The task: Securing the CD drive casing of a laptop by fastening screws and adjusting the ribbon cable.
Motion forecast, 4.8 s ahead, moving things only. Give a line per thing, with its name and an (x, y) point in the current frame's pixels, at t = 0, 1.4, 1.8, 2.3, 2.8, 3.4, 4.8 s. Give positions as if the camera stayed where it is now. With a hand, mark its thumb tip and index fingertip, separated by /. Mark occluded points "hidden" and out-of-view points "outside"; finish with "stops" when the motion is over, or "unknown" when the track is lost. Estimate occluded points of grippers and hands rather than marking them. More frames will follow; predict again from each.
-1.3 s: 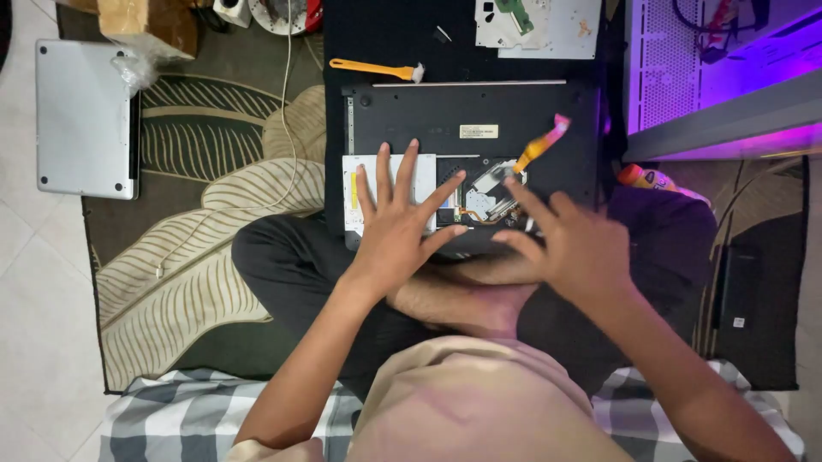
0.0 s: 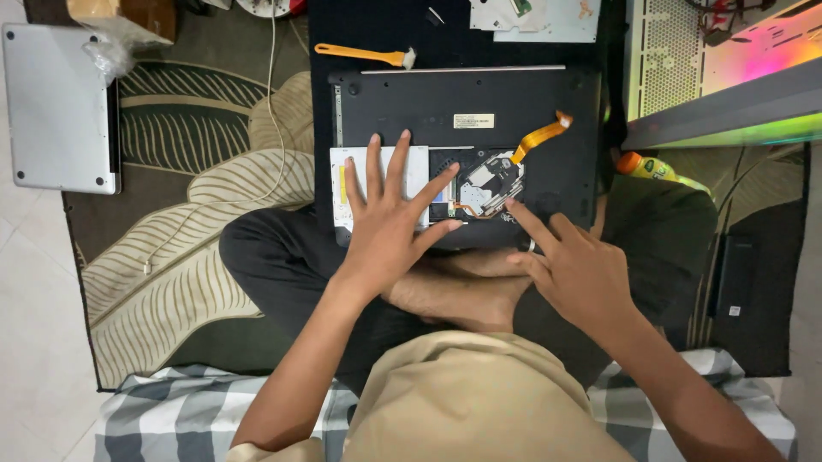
left hand: (461, 224)/(459, 167) (462, 230)/(476, 192) (486, 253)/(499, 207) (479, 250)/(491, 211) stops
right hand: (513, 258)/(512, 207) (520, 225)/(517, 177) (514, 223)/(510, 173) (497, 239)/(490, 185) (494, 241)/(491, 191) (499, 231)/(493, 178) (510, 218)/(509, 169)

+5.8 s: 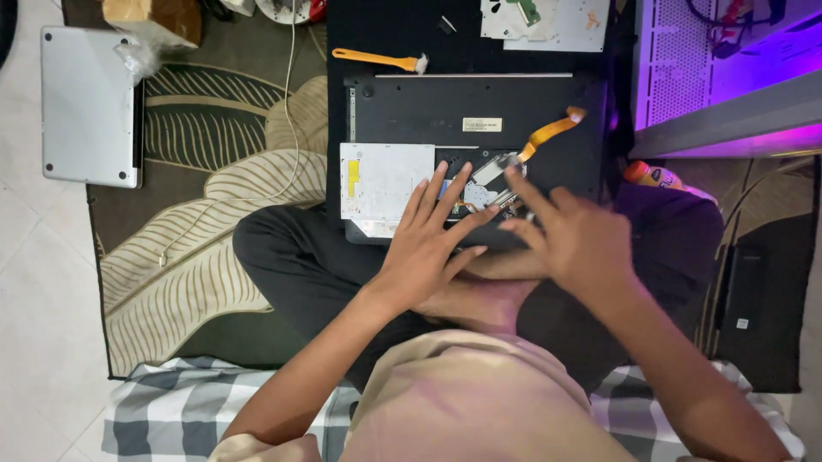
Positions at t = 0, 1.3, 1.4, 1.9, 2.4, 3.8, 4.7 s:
silver CD drive with black tray and orange ribbon cable: (430, 182) (430, 188) (432, 188) (455, 211) (461, 207) (453, 209) (431, 216)
small black and white screwdriver: hidden (581, 247) (581, 244) (614, 249) (609, 240) (583, 236) (626, 199)
left hand: (486, 247)/(499, 207) (420, 250)/(431, 157) (425, 253)/(427, 158) (446, 276)/(441, 190) (458, 277)/(451, 193) (375, 249)/(366, 241) (344, 230)/(338, 220)
right hand: (508, 229)/(507, 175) (546, 230)/(553, 205) (546, 225)/(549, 204) (570, 238)/(564, 238) (570, 232)/(574, 215) (536, 231)/(546, 225) (585, 184)/(585, 182)

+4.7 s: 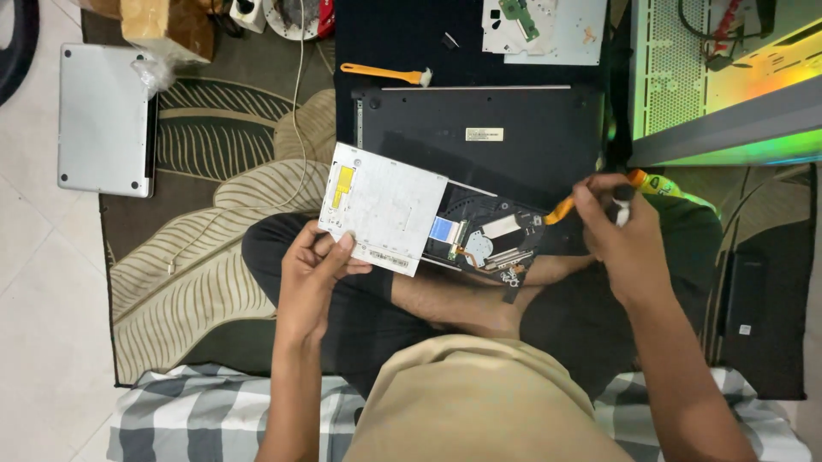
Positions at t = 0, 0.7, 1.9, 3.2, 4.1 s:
silver CD drive with black tray and orange ribbon cable: (434, 223) (446, 232) (455, 210) (442, 202) (443, 200)
small black and white screwdriver: (622, 205) (549, 240) hidden (488, 168) (481, 167)
left hand: (351, 236)/(345, 227) (373, 244)/(364, 235) (389, 194)/(403, 197) (403, 164)/(396, 173) (403, 162)/(376, 162)
right hand: (582, 192)/(583, 190) (507, 268)/(510, 207) (512, 215)/(495, 208) (461, 178)/(458, 159) (460, 179)/(454, 163)

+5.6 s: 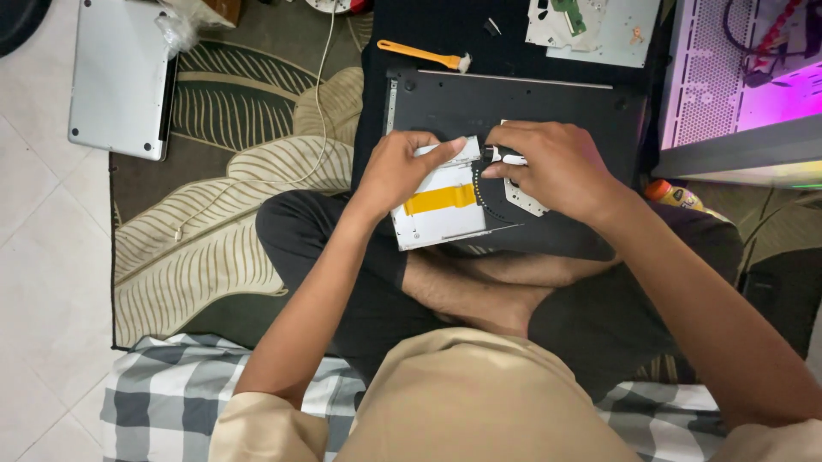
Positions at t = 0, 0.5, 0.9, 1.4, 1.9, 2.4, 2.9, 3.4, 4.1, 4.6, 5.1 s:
silver CD drive with black tray and orange ribbon cable: (469, 191) (474, 190) (472, 194) (466, 195) (467, 193) (504, 152) (494, 157) (504, 135) (505, 150) stops
small black and white screwdriver: (507, 157) (517, 156) (512, 157) (506, 159) (508, 158) (566, 116) (578, 105) (586, 120) stops
left hand: (454, 144)/(449, 160) (467, 151)/(460, 157) (470, 160)/(463, 163) (466, 149)/(460, 169) (465, 153)/(461, 166) (441, 165)/(433, 128) (444, 90)/(451, 77) (478, 94)/(481, 88) (486, 107)/(496, 113) (495, 106)/(509, 110) (482, 104)/(497, 103)
right hand: (492, 173)/(487, 152) (495, 171)/(492, 150) (495, 173)/(495, 150) (488, 175)/(490, 152) (492, 174)/(493, 154) (532, 124)/(545, 121) (534, 108)/(531, 111) (546, 109)/(556, 136) (530, 111)/(546, 141) (527, 112)/(550, 142) (534, 103)/(552, 139)

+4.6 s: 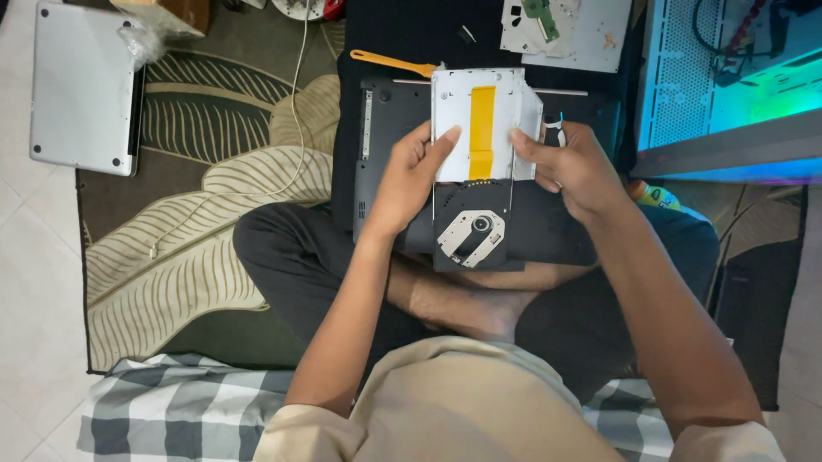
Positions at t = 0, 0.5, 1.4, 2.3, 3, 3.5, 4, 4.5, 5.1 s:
silver CD drive with black tray and orange ribbon cable: (480, 167) (477, 162) (473, 155) (474, 158) (480, 152) (481, 149) (493, 136) stops
small black and white screwdriver: (555, 133) (556, 134) (550, 139) (551, 139) (555, 135) (558, 134) (570, 131) stops
left hand: (466, 121)/(481, 124) (454, 119)/(469, 116) (447, 117)/(459, 113) (449, 114)/(462, 114) (468, 132)/(462, 115) (446, 132)/(411, 103) (449, 158)/(443, 155) (453, 159)/(450, 154) (451, 158)/(451, 157)
right hand: (499, 125)/(524, 154) (506, 117)/(525, 151) (507, 134)/(526, 166) (507, 135)/(531, 163) (512, 126)/(523, 151) (512, 126)/(520, 146) (529, 119)/(535, 139) (532, 112)/(538, 134) (534, 112)/(537, 134)

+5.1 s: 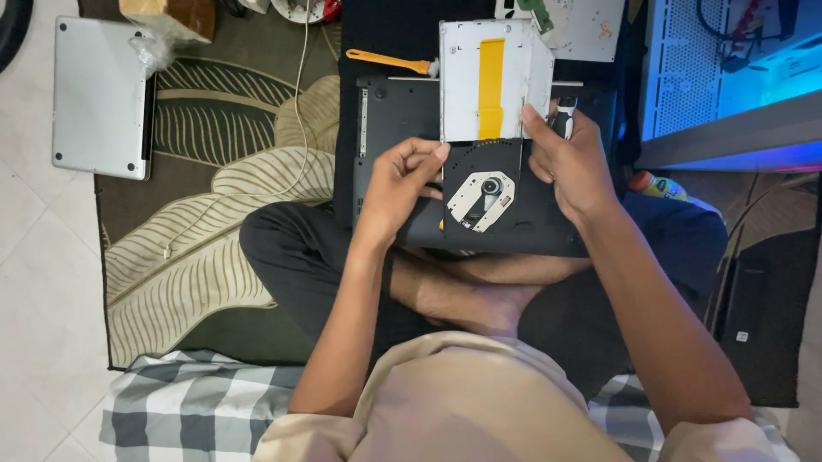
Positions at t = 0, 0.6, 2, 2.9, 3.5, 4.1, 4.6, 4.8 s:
small black and white screwdriver: (564, 122) (560, 125) (557, 127) (556, 125) (559, 122) (539, 125) (525, 127) (551, 139)
left hand: (445, 153)/(446, 152) (433, 129)/(441, 125) (509, 147)/(493, 136) (509, 143)/(488, 134) (501, 141)/(491, 134) (507, 138)/(490, 126) (520, 138)/(497, 125) (514, 140)/(493, 130)
right hand: (524, 105)/(529, 126) (522, 110)/(529, 135) (515, 117)/(514, 121) (516, 114)/(534, 136) (522, 108)/(528, 130) (512, 112)/(520, 122) (514, 136)/(533, 99) (516, 131)/(539, 100)

